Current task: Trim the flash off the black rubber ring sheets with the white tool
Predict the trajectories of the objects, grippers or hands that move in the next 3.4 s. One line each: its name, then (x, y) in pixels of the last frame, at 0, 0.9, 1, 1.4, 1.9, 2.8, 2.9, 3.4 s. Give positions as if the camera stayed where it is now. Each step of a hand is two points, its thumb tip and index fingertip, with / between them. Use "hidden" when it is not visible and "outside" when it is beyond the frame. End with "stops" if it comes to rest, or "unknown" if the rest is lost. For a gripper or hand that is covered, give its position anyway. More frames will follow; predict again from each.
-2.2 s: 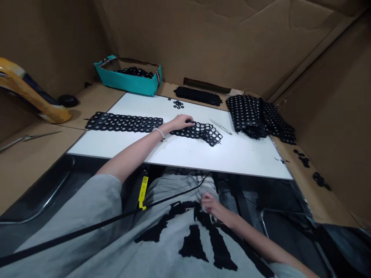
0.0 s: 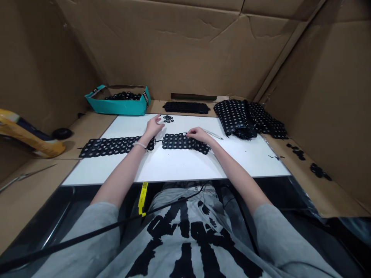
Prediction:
left hand: (163, 125)/(160, 116) (162, 125)/(162, 123) (161, 124)/(161, 120) (182, 137)/(183, 133) (158, 119)/(160, 119) (185, 139)/(184, 136) (186, 138)/(184, 137) (176, 129)/(176, 132)

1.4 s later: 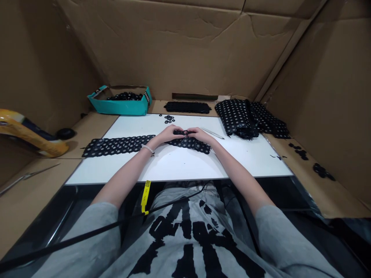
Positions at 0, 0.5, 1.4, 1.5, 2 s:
left hand: (183, 136)/(184, 133) (159, 119)/(161, 119) (186, 139)/(185, 136) (187, 137)/(186, 137) (177, 129)/(177, 131)

